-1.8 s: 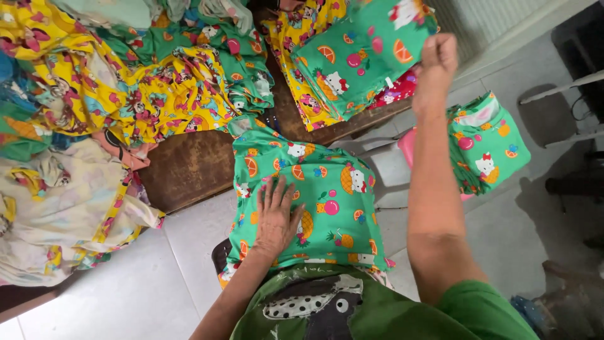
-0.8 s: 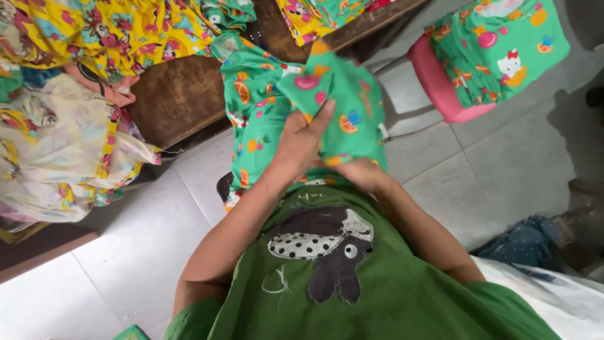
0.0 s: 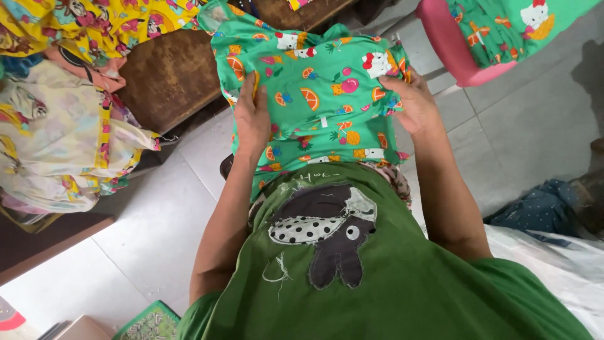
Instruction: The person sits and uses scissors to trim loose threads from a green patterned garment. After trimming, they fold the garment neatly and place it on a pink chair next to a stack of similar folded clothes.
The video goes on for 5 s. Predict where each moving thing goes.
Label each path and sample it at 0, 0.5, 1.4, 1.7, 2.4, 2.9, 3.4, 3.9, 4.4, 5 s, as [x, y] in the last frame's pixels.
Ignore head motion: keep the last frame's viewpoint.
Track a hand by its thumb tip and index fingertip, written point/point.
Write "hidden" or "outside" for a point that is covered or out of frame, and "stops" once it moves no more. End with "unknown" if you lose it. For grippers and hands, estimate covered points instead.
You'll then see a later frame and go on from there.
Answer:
green Hello Kitty fruit-print shirt: [283, 52] [296, 56] [292, 97] [301, 91] [304, 106] [287, 105] [296, 101] [301, 93] [297, 98] [303, 107]
green Hello Kitty fruit-print shorts: [326, 94] [318, 104] [296, 86] stops
left hand: [262, 89]/[252, 74] [254, 109]/[248, 92] [202, 102]/[212, 92] [234, 111]/[232, 119] [208, 117]/[206, 117] [220, 97]/[218, 97] [231, 52]/[220, 23] [208, 47]/[211, 46] [182, 46]/[193, 42] [207, 113]/[216, 106]
right hand: [377, 80]/[384, 66] [367, 97]/[379, 89] [402, 84]/[404, 73] [385, 85]/[384, 76] [423, 78]/[422, 87] [345, 98]/[354, 89] [280, 54]/[289, 46] [402, 8]/[402, 4] [366, 39]/[368, 33] [361, 38]/[368, 42]

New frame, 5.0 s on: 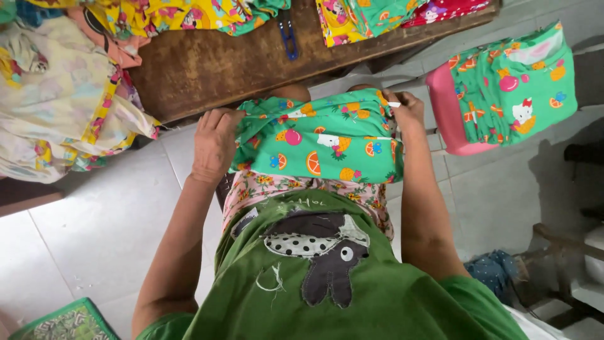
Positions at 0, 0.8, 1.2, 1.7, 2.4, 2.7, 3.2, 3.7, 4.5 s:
left hand: [230, 120]/[242, 116] [229, 65]/[224, 60] [232, 160]/[235, 162] [205, 161]/[199, 164] [253, 152]/[255, 140] [321, 182]/[325, 156] [324, 189]/[333, 162] [266, 98]/[244, 65] [237, 63]/[236, 59]
right hand: [384, 91]/[388, 96] [417, 88]/[417, 91] [401, 99]/[412, 86] [403, 96]/[411, 88] [413, 93]/[416, 91] [393, 137]/[391, 145] [404, 143]/[405, 158] [392, 95]/[403, 91] [386, 109]/[388, 102]

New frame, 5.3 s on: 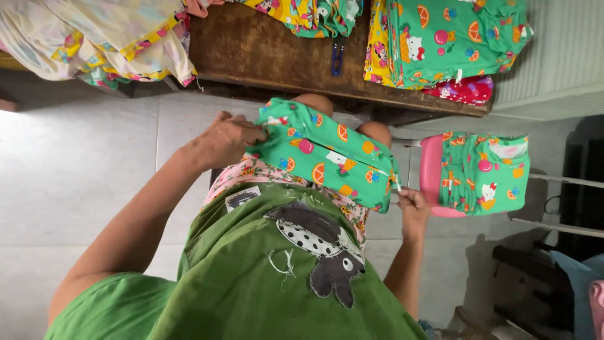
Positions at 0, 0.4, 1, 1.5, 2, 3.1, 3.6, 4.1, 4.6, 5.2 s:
green Hello Kitty fruit-print shirt: [326, 151] [326, 157] [333, 154] [330, 156] [327, 150] [288, 126] [285, 128] [291, 125] [313, 131] [317, 126]
left hand: [243, 143]/[262, 143] [328, 159]/[334, 135] [296, 107]/[287, 92] [242, 94]/[241, 80] [307, 113]/[327, 120] [250, 109]/[251, 103] [224, 130]/[220, 127] [274, 137]/[270, 111] [268, 130]/[264, 113] [297, 87]/[335, 112]
right hand: [402, 196]/[401, 192] [393, 164]/[375, 162] [407, 175]/[408, 174] [410, 176]/[414, 165] [374, 136]/[388, 121] [309, 134]/[318, 134] [305, 139]/[313, 138] [307, 140]/[316, 132] [330, 137]/[338, 120] [377, 176]/[387, 176]

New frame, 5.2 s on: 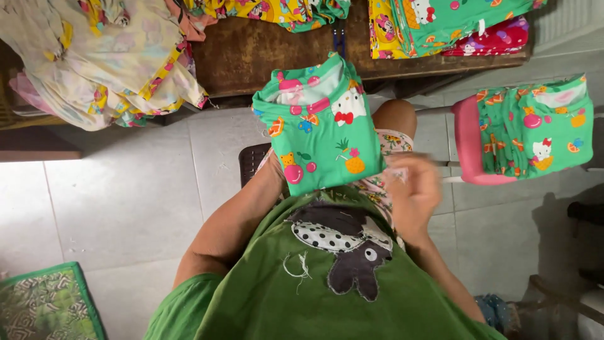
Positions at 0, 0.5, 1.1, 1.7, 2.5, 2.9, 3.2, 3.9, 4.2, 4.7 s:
green Hello Kitty fruit-print shirt: [319, 127] [359, 138] [513, 135] [562, 129] [552, 131] stops
left hand: [288, 96]/[335, 109] [289, 92]/[343, 95] [363, 140]/[375, 130] [382, 136]/[389, 132] [385, 143]/[395, 138] [384, 146]/[396, 141] [378, 144]/[391, 138] [375, 142]/[388, 136] [372, 141]/[385, 136] [373, 149]/[386, 143]
right hand: [384, 169]/[394, 167] [395, 156]/[402, 145] outside/[595, 121] outside/[595, 155] [599, 174]/[600, 183] [584, 202]/[593, 198] [561, 205]/[577, 204] [535, 210]/[549, 204] [527, 204]/[543, 199] [543, 197]/[543, 197]

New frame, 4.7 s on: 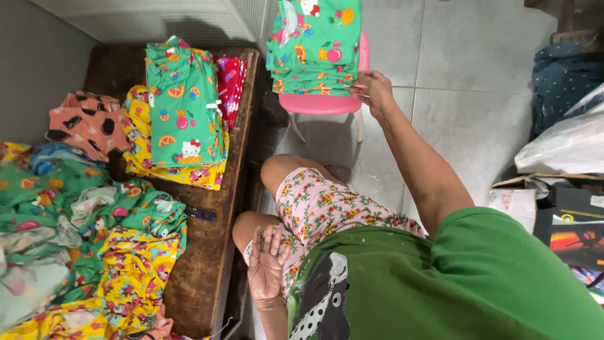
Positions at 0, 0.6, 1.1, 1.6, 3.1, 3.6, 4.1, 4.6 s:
green Hello Kitty fruit-print shirt: [316, 33] [316, 33] [316, 33] [316, 33] [307, 43] [84, 51] hidden hidden
left hand: [255, 246]/[259, 227] [275, 247]/[281, 230] [281, 251]/[286, 233] [281, 252]/[285, 233] [174, 238]/[167, 235] [161, 233]/[151, 228] stops
right hand: [358, 78]/[360, 75] [361, 116]/[378, 92] [367, 108]/[376, 83] [368, 104]/[376, 80] [327, 47]/[339, 43] [72, 27]/[54, 9] [112, 67]/[113, 63] [175, 183]/[154, 167]

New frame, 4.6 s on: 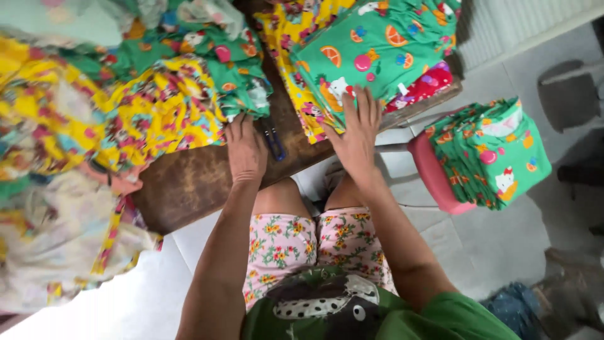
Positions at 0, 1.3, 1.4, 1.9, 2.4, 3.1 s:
stack of folded green fruit-print shorts: [376, 55] [376, 55] [378, 50] [387, 38] outside [376, 67]
folded yellow Minnie-print garments: [291, 47] [291, 47] [300, 39] [323, 63] [335, 37] outside
left hand: [254, 131]/[253, 116] [328, 116]/[321, 112] [328, 115]/[322, 112] [319, 92]/[312, 99] [325, 44]/[322, 42] outside
right hand: [329, 121]/[346, 95] [335, 120]/[344, 88] [333, 122]/[342, 85] [371, 88]/[370, 66] outside [346, 151]/[347, 128]

